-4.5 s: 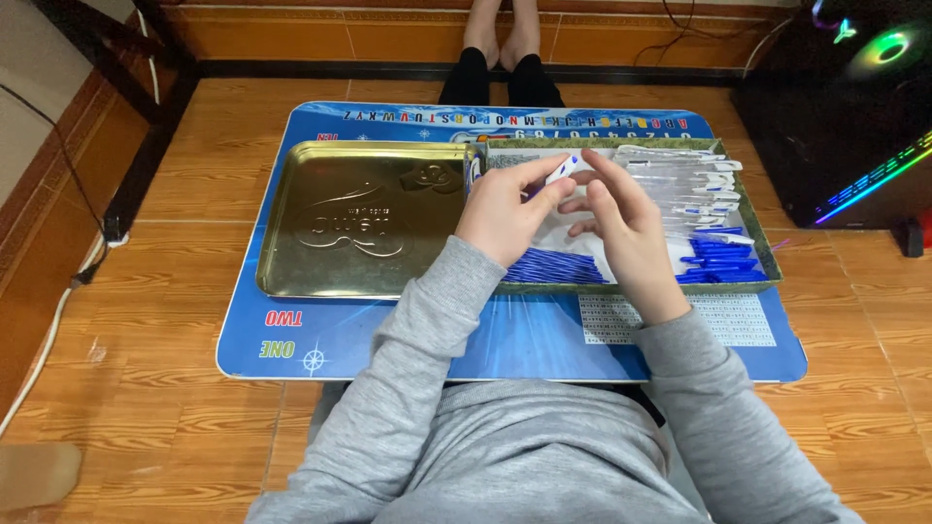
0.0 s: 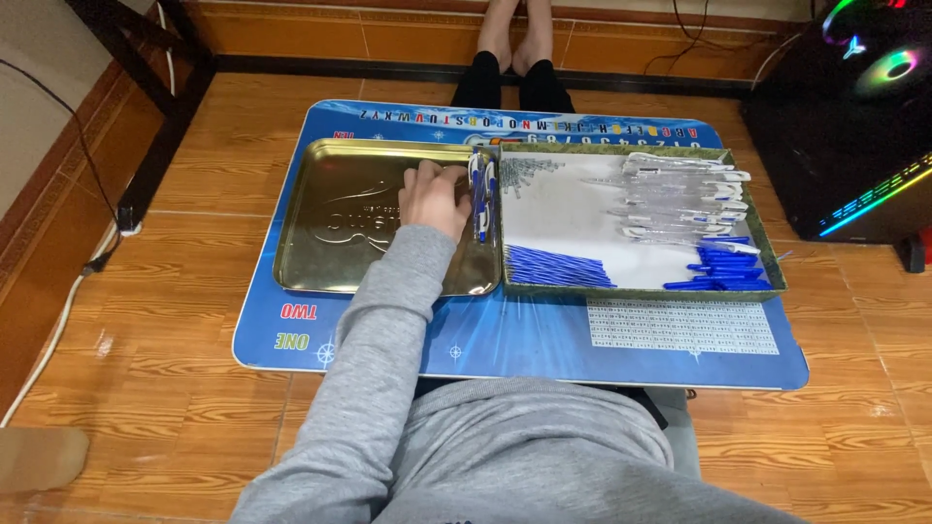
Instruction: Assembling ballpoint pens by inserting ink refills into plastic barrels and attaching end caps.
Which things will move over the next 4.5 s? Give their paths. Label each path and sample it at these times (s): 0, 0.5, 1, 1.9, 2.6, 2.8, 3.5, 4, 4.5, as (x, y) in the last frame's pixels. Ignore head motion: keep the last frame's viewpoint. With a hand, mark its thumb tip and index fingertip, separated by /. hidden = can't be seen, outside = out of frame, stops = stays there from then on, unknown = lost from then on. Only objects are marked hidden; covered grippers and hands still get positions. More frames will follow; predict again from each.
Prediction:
clear pen barrel with white clip: hidden hidden hidden (667, 228) (633, 181) (524, 182) (565, 204) (532, 256) (495, 212)
left hand: (463, 200)/(462, 179) (486, 189)/(490, 168) outside (583, 273)/(655, 290) (555, 217)/(559, 199) (497, 187)/(501, 172) (503, 189)/(520, 181) (459, 178)/(501, 203) (514, 173)/(530, 190)

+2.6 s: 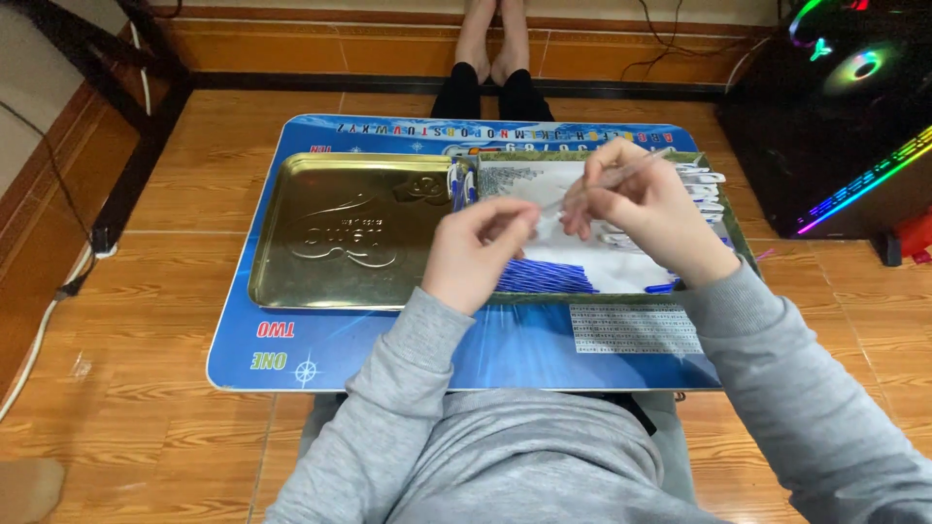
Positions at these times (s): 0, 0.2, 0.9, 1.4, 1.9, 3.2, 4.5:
clear pen barrel with white clip: (606, 183) (499, 189) (541, 208) (510, 263) (472, 220) (495, 219) (489, 227)
small metal spring: hidden hidden hidden hidden (536, 186) (514, 191) hidden
left hand: (532, 222)/(535, 204) (472, 194)/(475, 180) (478, 197)/(495, 188) (433, 188)/(477, 211) (488, 180)/(506, 196) (518, 201)/(534, 207) (509, 195)/(520, 190)
right hand: (585, 198)/(588, 187) (529, 204)/(525, 196) (504, 216)/(509, 211) (517, 203)/(518, 205) (542, 185)/(533, 173) (521, 184)/(517, 185) (545, 272)/(549, 270)

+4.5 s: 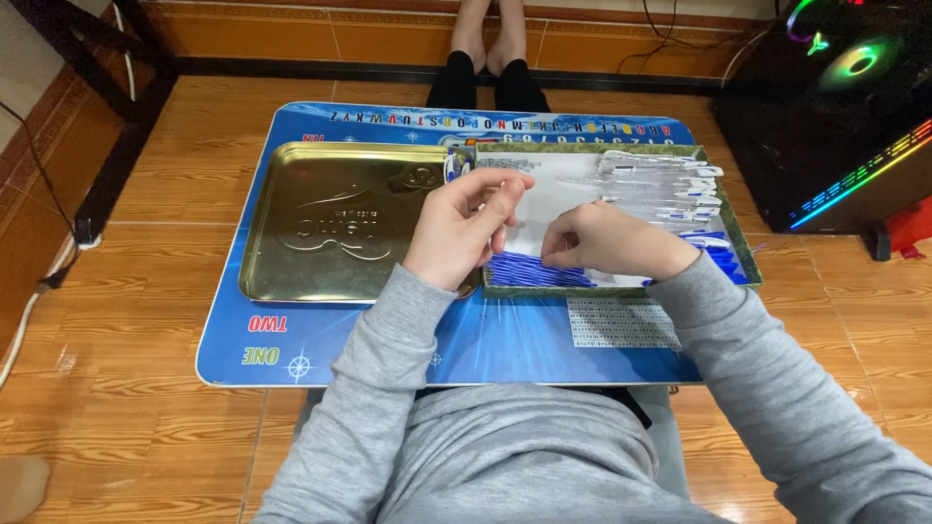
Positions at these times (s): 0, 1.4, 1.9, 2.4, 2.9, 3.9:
clear pen barrel with white clip: (492, 218) (520, 212) (494, 211) stops
blue ink refill: (536, 262) (552, 194) (604, 143) (596, 156) hidden hidden
left hand: (513, 185)/(525, 180) (517, 194)/(523, 187) (530, 200)/(536, 196) (531, 203)/(536, 196) (520, 201)/(521, 188) (523, 204)/(522, 189)
right hand: (548, 265)/(552, 263) (582, 210)/(574, 205) (583, 165)/(584, 148) (572, 176)/(565, 173) (630, 172)/(633, 166) (684, 188)/(686, 170)

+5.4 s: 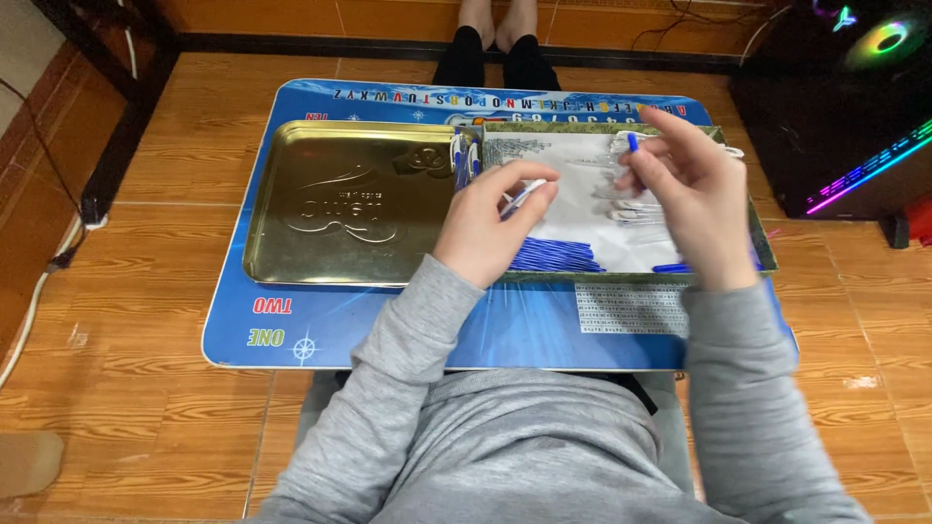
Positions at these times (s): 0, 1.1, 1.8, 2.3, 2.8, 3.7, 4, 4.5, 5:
clear pen barrel with white clip: (513, 204) (514, 203) (497, 189) (485, 180) (411, 144) (357, 159) (392, 160) (430, 162) (451, 172)
blue pen end cap: (633, 146) (584, 174) (541, 163) (514, 156) (416, 122) hidden hidden hidden hidden
left hand: (549, 194)/(556, 178) (555, 197)/(562, 187) (544, 188)/(544, 189) (507, 178)/(506, 150) (427, 137)/(420, 102) (355, 165)/(347, 161) (396, 185)/(391, 179) (440, 186)/(436, 176) (456, 184)/(453, 180)
right hand: (637, 161)/(641, 119) (607, 164)/(607, 143) (561, 204)/(546, 184) (621, 177)/(603, 165) (628, 179)/(607, 168) (620, 185)/(601, 176) stops

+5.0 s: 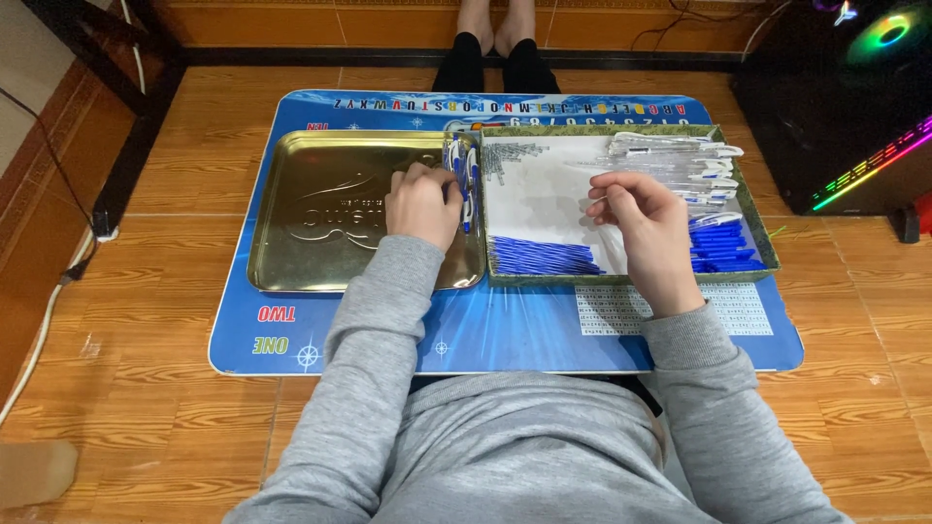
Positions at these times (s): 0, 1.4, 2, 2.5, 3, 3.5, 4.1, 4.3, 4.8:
clear pen barrel with white clip: hidden (665, 196) (549, 150) (461, 153) (466, 159) (475, 175) (470, 201) stops
left hand: (454, 189)/(452, 185) (460, 178)/(467, 169) (523, 179)/(523, 151) (471, 145)/(469, 128) (474, 149)/(474, 133) (486, 159)/(479, 120) (487, 173)/(486, 127) stops
right hand: (614, 188)/(592, 182) (668, 188)/(668, 175) (569, 161)/(562, 133) (526, 161)/(526, 155) (532, 158)/(532, 156) (541, 153)/(542, 158) (508, 195)/(521, 203) (502, 214)/(512, 209) (489, 234)/(498, 225)

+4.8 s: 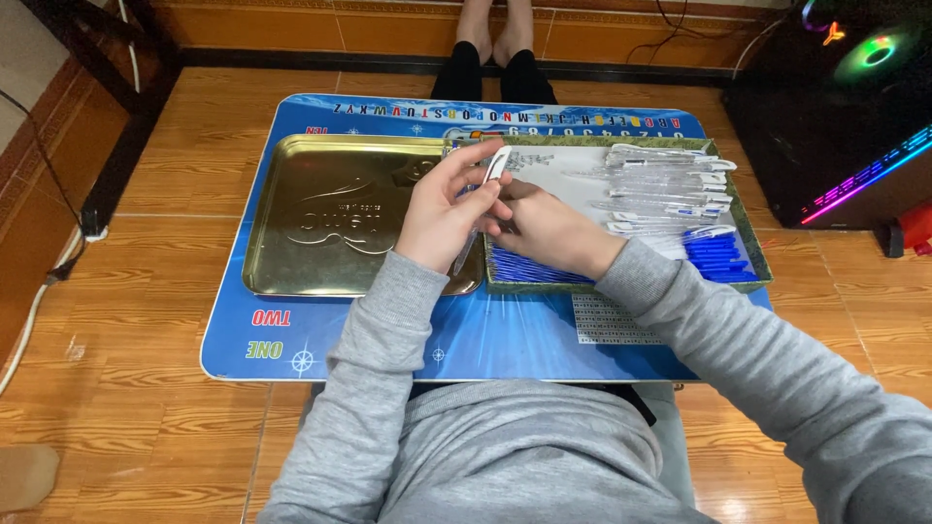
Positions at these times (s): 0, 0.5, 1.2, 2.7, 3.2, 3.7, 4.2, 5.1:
blue ink refill: hidden hidden hidden hidden hidden hidden (530, 243) (543, 206)
left hand: (493, 181)/(495, 138) (493, 184)/(496, 140) (493, 186)/(496, 144) (502, 170)/(510, 163) (493, 168)/(502, 164) (496, 167)/(506, 162) (496, 169)/(505, 163) (524, 217)/(530, 207)
right hand: (496, 240)/(503, 231) (501, 271)/(501, 257) (495, 215)/(497, 200) (513, 155)/(513, 147) (518, 161)/(514, 157) (524, 242)/(527, 232) (535, 252)/(531, 252) (572, 199)/(558, 203)

